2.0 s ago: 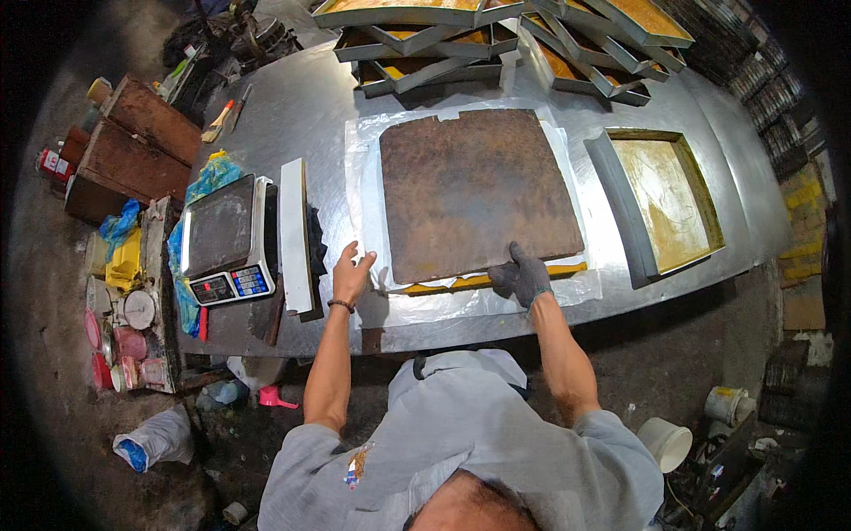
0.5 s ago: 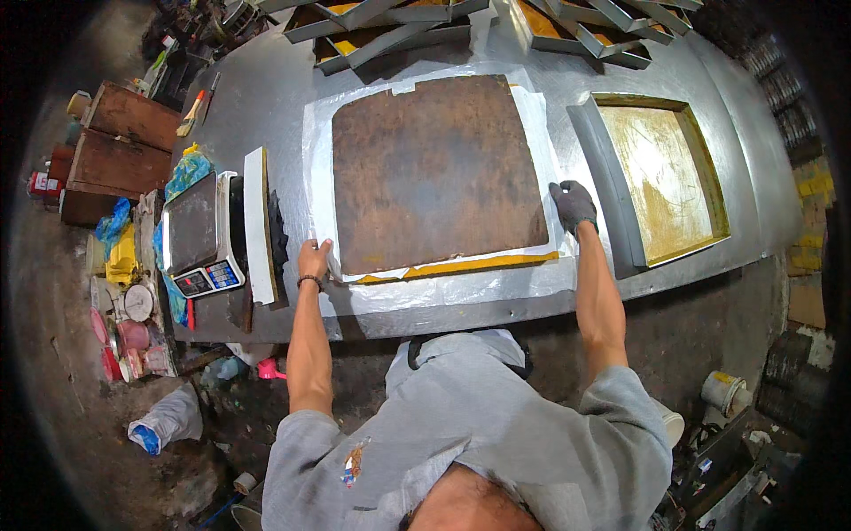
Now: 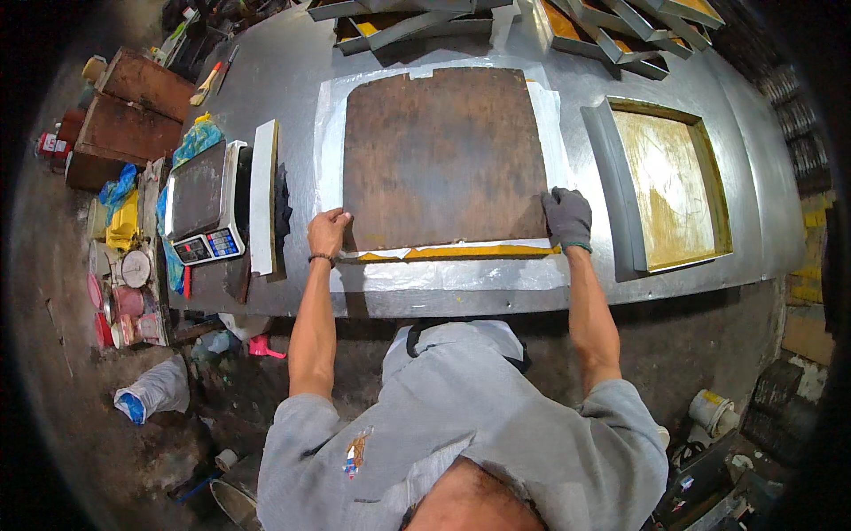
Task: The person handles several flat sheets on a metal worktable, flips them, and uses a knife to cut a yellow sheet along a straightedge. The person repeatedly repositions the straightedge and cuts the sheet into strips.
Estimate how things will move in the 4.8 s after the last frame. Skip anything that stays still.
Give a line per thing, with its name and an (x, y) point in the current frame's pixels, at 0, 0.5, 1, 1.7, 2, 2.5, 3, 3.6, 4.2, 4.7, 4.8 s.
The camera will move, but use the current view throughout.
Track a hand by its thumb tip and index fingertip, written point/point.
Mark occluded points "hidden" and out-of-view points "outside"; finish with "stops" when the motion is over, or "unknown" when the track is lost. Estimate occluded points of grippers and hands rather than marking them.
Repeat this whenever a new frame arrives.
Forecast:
brown square board: (444, 159) (451, 161) (448, 161) (448, 161) (448, 161) (448, 161) (442, 161) (415, 237) (384, 230) hidden hidden
dark board with white chips: hidden hidden hidden hidden hidden hidden hidden hidden hidden (470, 116) (514, 148)
clear plastic sheet: (449, 275) (449, 275) (449, 275) (454, 271) (442, 272) (449, 269) (405, 268) (414, 367) (346, 360) outside outside
yellow sheet: (459, 252) (459, 252) (459, 252) (459, 252) (459, 252) (459, 252) (420, 247) (424, 353) (390, 353) hidden hidden
white liner paper: (552, 153) (552, 153) (552, 153) (552, 153) (552, 153) (552, 153) (325, 172) (328, 243) (294, 251) hidden hidden
left hand: (345, 215)/(338, 212) (357, 218)/(348, 209) (326, 248)/(319, 251) (353, 265)/(348, 268) (337, 247)/(344, 250) (350, 244)/(347, 237) (334, 246)/(340, 240) (411, 305)/(443, 302) (413, 310)/(448, 299) (483, 63)/(462, 46) (526, 95)/(489, 64)
right hand: (547, 194)/(557, 196) (544, 206)/(558, 203) (544, 238)/(557, 228) (446, 316)/(456, 309) (422, 317)/(429, 314) (414, 278)/(403, 257) (476, 225)/(470, 219) (454, 333)/(443, 329) (370, 245)/(402, 205) (464, 181)/(469, 157) (485, 224)/(483, 210)

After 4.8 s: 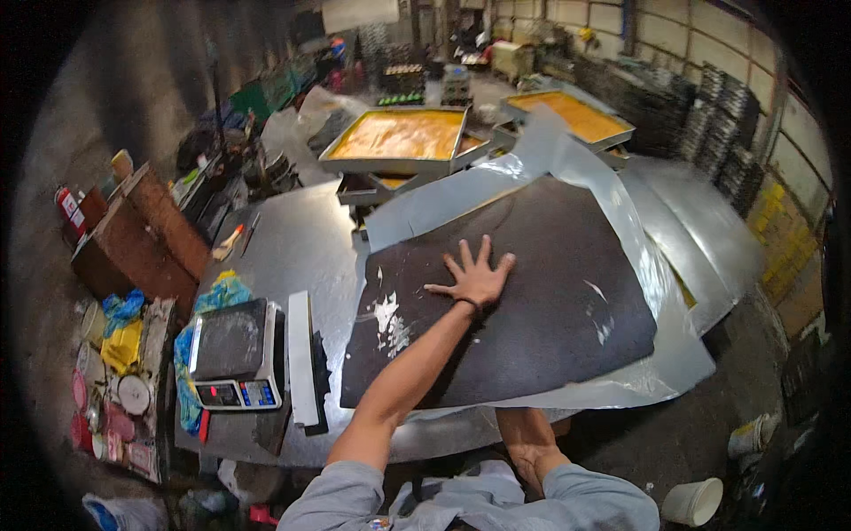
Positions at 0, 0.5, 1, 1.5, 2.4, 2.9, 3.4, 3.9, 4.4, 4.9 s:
dark board with white chips: (505, 303) (454, 325) (446, 333) (443, 324) (408, 73) (389, 130) (368, 156) stops
clear plastic sheet: (532, 166) (440, 244) (471, 400) (454, 398) (401, 94) (392, 84) (397, 184) stops
left hand: (511, 259)/(479, 243) (437, 350)/(413, 330) (346, 417)/(350, 428) (356, 395)/(357, 398) (224, 103)/(233, 108) (294, 168)/(296, 173) (317, 356)/(314, 357) (368, 403)/(363, 407) (361, 391)/(355, 403) (351, 394)/(344, 407)
right hand: (498, 364)/(490, 358) (494, 414)/(483, 418) (528, 410)/(526, 407) (558, 334)/(554, 339) (559, 58)/(552, 58) (485, 132)/(485, 130) (536, 276)/(540, 278) (554, 315)/(554, 318) (531, 305)/(538, 309) (520, 314)/(521, 311)

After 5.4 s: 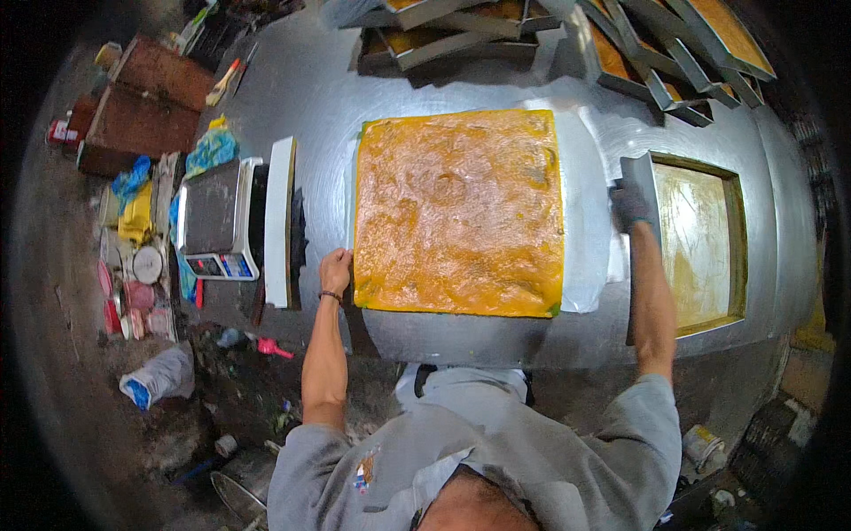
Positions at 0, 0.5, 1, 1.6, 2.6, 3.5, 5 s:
worn white board: hidden (705, 142) (308, 184) (200, 235) stops
white straightedge: (278, 223) (278, 223) (277, 223) (277, 223) (369, 240) stops
black-handled knife: hidden hidden hidden hidden (290, 223) (509, 307) (436, 289)
left hand: (349, 251)/(340, 264) (349, 253)/(346, 262) (290, 276)/(300, 258) (198, 268)/(205, 261) (302, 273)/(288, 272) (361, 264)/(349, 241) (418, 234)/(376, 192)
right hand: (611, 184)/(612, 187) (771, 187)/(770, 184) (456, 203)/(458, 195) (289, 273)/(307, 272) (381, 313)/(384, 308) (447, 340)/(452, 346) (399, 335)/(404, 337)

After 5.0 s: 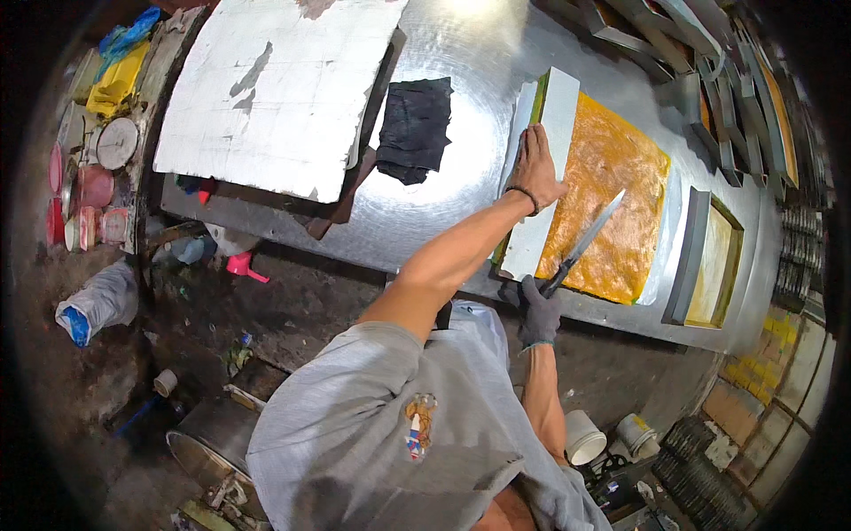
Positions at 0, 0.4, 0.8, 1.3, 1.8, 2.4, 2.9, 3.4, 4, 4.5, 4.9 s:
black-handled knife: (582, 243) (580, 237) (579, 237) (584, 240) (583, 240) (579, 235) (579, 233) (577, 227) stops

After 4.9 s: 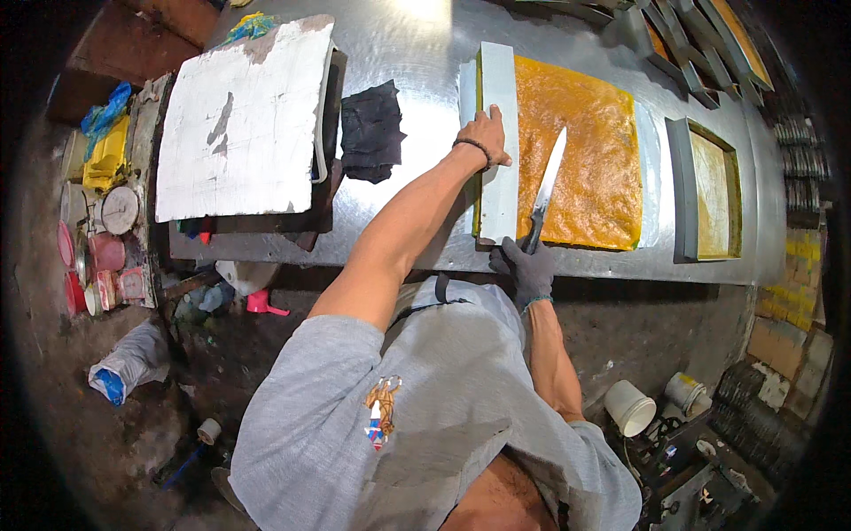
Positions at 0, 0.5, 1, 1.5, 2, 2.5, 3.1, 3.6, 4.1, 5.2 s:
black-handled knife: (547, 186) (550, 187) (547, 187) (551, 186) (549, 189) (550, 188) (547, 188) (549, 187) (546, 182) (540, 117)
right hand: (506, 241)/(511, 247) (507, 240)/(514, 247) (505, 240)/(513, 244) (507, 241)/(515, 246) (508, 238)/(515, 246) (512, 238)/(516, 244) (508, 238)/(517, 246) (509, 240)/(515, 247) (511, 240)/(516, 246) (512, 178)/(528, 173)

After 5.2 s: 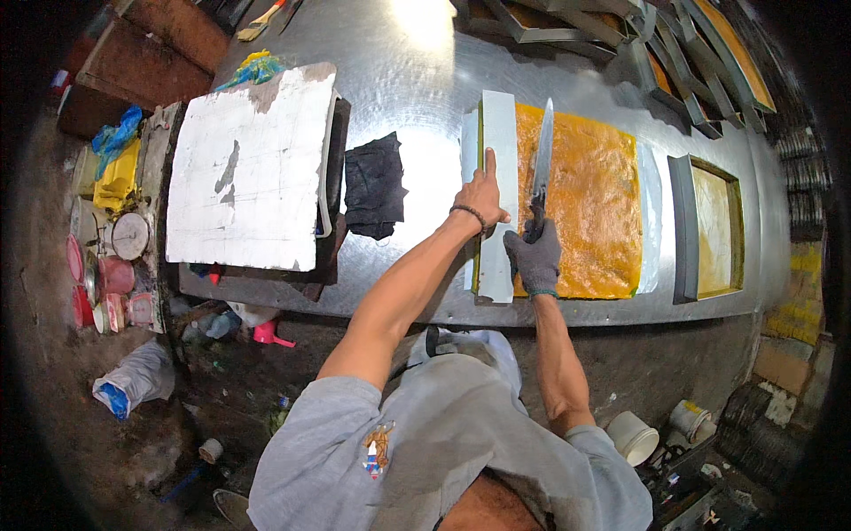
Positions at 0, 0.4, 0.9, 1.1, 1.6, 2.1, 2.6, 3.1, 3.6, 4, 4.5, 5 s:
black-handled knife: (541, 170) (548, 155) (563, 152) (566, 153) (564, 153) (564, 149) (520, 152) (518, 141) (520, 138) (520, 140) (515, 156) (513, 171)
left hand: (508, 220)/(484, 155) (511, 223)/(479, 167) (515, 221)/(482, 169) (516, 221)/(483, 167) (516, 222)/(484, 169) (512, 222)/(501, 165) (494, 234)/(492, 164) (486, 238)/(487, 163) (485, 238)/(489, 164) (484, 238)/(489, 164) (472, 222)/(487, 161) (466, 206)/(486, 160)
right hand: (512, 233)/(528, 227) (519, 211)/(528, 203) (522, 209)/(538, 195) (523, 209)/(537, 202) (524, 207)/(535, 198) (532, 205)/(544, 197) (513, 194)/(528, 169) (504, 171)/(520, 159) (506, 170)/(518, 161) (510, 175)/(519, 160) (503, 202)/(522, 172) (499, 217)/(516, 194)

